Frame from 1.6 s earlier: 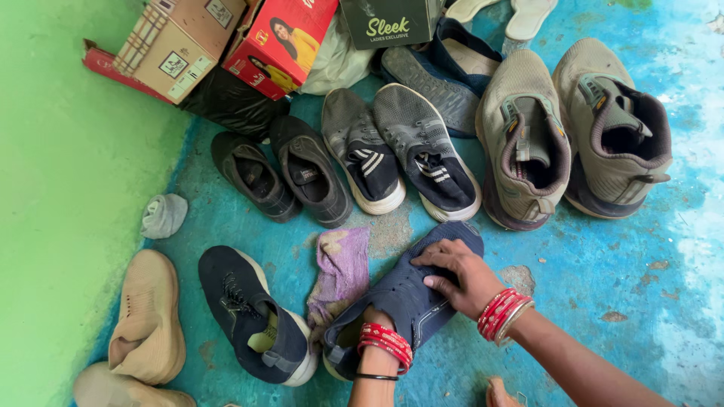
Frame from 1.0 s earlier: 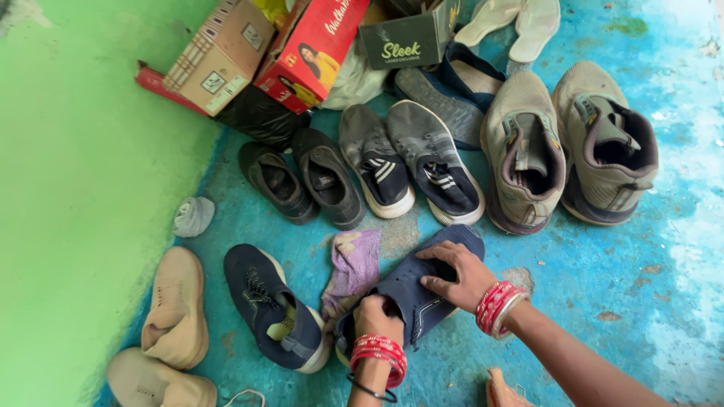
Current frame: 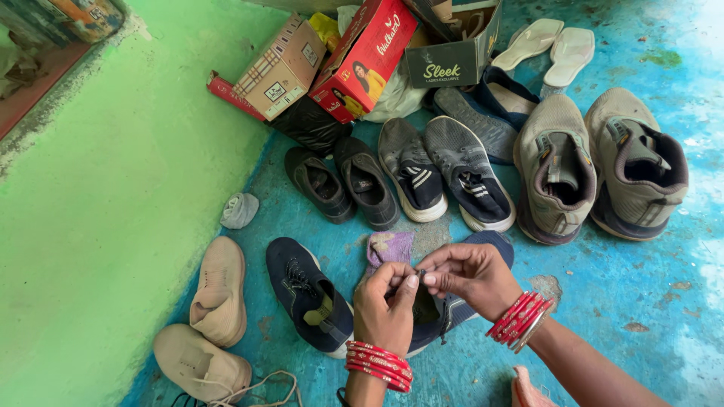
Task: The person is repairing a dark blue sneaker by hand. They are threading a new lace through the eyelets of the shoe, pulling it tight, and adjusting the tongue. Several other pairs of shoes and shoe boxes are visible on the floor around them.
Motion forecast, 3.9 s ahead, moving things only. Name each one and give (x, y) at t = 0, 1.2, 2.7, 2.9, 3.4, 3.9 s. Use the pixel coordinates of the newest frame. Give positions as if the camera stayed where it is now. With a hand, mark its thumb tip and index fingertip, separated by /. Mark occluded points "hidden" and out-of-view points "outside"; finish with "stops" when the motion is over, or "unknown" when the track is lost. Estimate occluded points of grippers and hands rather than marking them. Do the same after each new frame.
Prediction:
dark shoelace: (420, 274) (428, 261) (425, 260) (424, 263) (432, 265) (403, 262)
left hand: (415, 275)/(413, 278) (413, 254)/(415, 259) (414, 259)/(420, 253) (418, 261)/(424, 257) (429, 266)/(427, 265) (401, 265)/(407, 263)
right hand: (431, 279)/(422, 269) (442, 256)/(432, 257) (437, 276)/(427, 252) (435, 265)/(427, 254) (442, 263)/(437, 255) (430, 290)/(399, 253)

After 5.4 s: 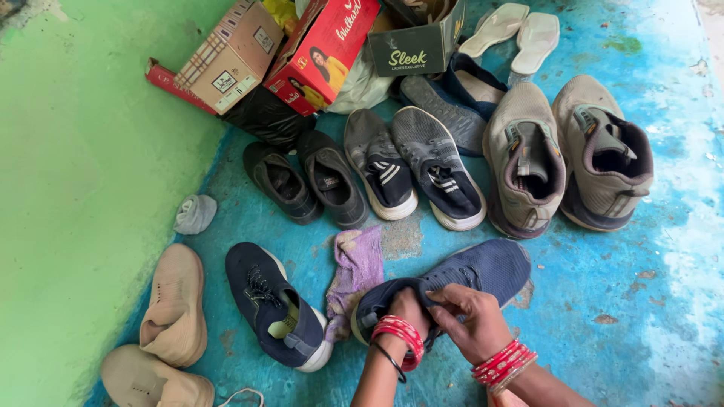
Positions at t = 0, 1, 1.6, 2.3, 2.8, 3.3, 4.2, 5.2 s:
dark blue sneaker with white sole: (443, 285) (435, 277) (432, 271) (431, 285) (434, 286) (431, 284) (434, 273) (437, 286)
dark shoelace: (432, 330) hidden hidden (446, 331) (446, 338) (440, 335) stops
left hand: (430, 308)/(426, 305) (441, 297)/(438, 284) (433, 289)/(424, 283) (446, 315)/(437, 309) (446, 309)/(441, 299) (401, 300)/(417, 303) (444, 293)/(442, 285) (421, 302)/(418, 298)
right hand: (436, 313)/(431, 295) (457, 279)/(451, 257) (448, 270)/(448, 252) (447, 284)/(443, 267) (448, 295)/(440, 281) (452, 297)/(441, 282) (448, 293)/(438, 278) (451, 270)/(449, 263)

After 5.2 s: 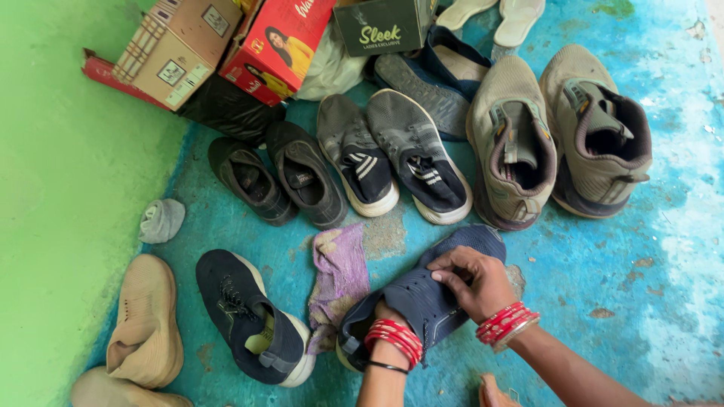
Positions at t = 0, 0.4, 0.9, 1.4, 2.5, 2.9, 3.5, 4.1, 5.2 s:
dark blue sneaker with white sole: (421, 298) (421, 299) (422, 298) (421, 296) (415, 301) (412, 305) (413, 303) (413, 311) (379, 313)
dark shoelace: (427, 335) (427, 335) (427, 334) (425, 330) (420, 305) (422, 303) (418, 287) (428, 240) (428, 252)
left hand: (409, 300)/(406, 295) (405, 299)/(400, 296) (405, 292)/(406, 291) (403, 291)/(402, 292) (395, 284)/(414, 275) (391, 295)/(415, 278) (406, 278)/(393, 276) (359, 284)/(361, 289) (347, 316)/(342, 281)
right hand: (436, 276)/(433, 268) (436, 281)/(432, 271) (435, 277)/(434, 268) (431, 274)/(430, 267) (429, 261)/(425, 258) (423, 279)/(424, 264) (421, 273)/(423, 265) (451, 181)/(448, 189) (413, 219)/(400, 195)

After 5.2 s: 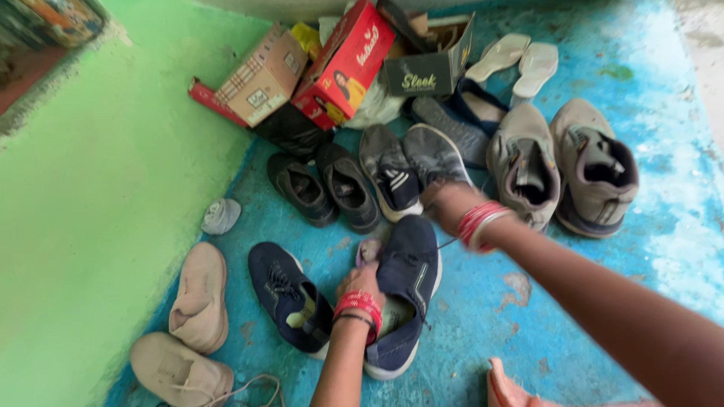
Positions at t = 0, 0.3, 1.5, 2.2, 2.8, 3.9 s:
dark blue sneaker with white sole: (404, 292) (406, 298) (412, 286) (407, 285) (424, 275) (421, 274)
dark shoelace: (448, 242) (473, 217) (413, 242) (399, 210) (406, 232) (418, 227)
left hand: (376, 294)/(374, 266) (380, 278)/(385, 255) (396, 235)/(397, 233) (363, 223)/(358, 226) (374, 244)/(370, 250) (397, 257)/(393, 252)
right hand: (438, 214)/(428, 195) (408, 264)/(394, 256) (420, 217)/(423, 210) (425, 306)/(408, 271) (442, 285)/(444, 273) (425, 260)/(411, 259)

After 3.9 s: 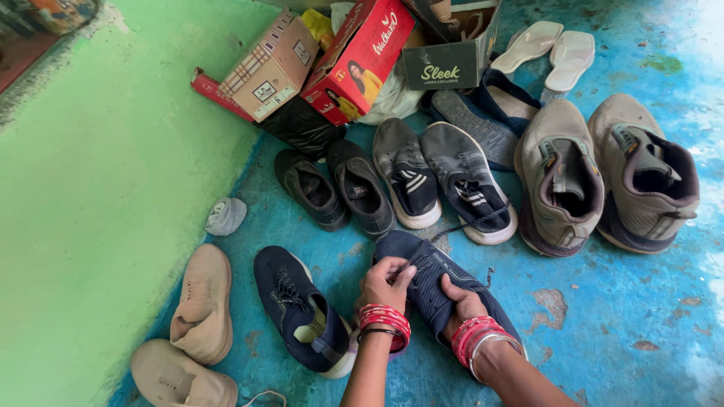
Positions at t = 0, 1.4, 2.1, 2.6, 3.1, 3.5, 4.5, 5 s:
dark blue sneaker with white sole: (439, 292) (453, 295) (459, 296) (467, 297) (477, 307) stops
dark shoelace: (436, 237) (444, 237) (437, 238) (385, 272) (435, 234) (428, 231) (426, 217) (437, 228)
left hand: (412, 270)/(407, 265) (430, 260)/(421, 263) (405, 252)/(410, 266) (344, 206)/(364, 212) (439, 231)/(440, 238) (416, 261)/(410, 247) (406, 243)/(424, 208) (435, 220)/(433, 217)
right hand: (442, 273)/(426, 271) (447, 284)/(431, 277) (457, 281)/(442, 276) (458, 283)/(450, 282) (437, 208)/(437, 233) (455, 188)/(444, 192) (416, 221)/(420, 222) (439, 210)/(431, 226)

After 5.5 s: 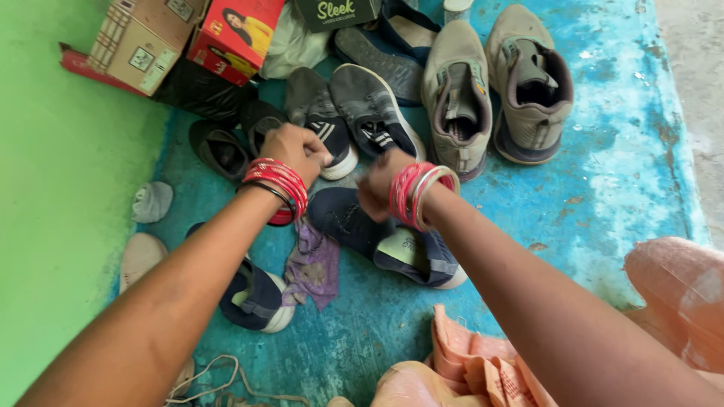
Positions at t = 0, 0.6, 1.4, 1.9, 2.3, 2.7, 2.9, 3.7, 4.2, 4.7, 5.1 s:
dark blue sneaker with white sole: (382, 237) (373, 218) (377, 192) (394, 201) (401, 204) (401, 205) (402, 207) (399, 204) (390, 203) (384, 208) (382, 205)
dark shoelace: (308, 232) (339, 197) (342, 223) (346, 242) (349, 243) (350, 245) (351, 246) (349, 246) (347, 252) (345, 260) (366, 195)
left hand: (329, 159)/(325, 157) (346, 182)/(342, 181) (349, 172)/(345, 171) (359, 181)/(359, 179) (362, 186)/(364, 183) (364, 190)/(365, 186) (360, 186)/(361, 159) (355, 185)/(354, 153) (357, 197)/(356, 156) (361, 205)/(353, 161) (360, 198)/(348, 160)
right hand: (359, 181)/(365, 192) (369, 206)/(384, 220) (369, 190)/(363, 189) (369, 210)/(386, 204) (372, 212)/(381, 208) (371, 217)/(378, 213) (371, 218)/(379, 214) (368, 217)/(375, 212) (366, 221)/(376, 217) (368, 226)/(371, 221) (365, 218)/(367, 212)

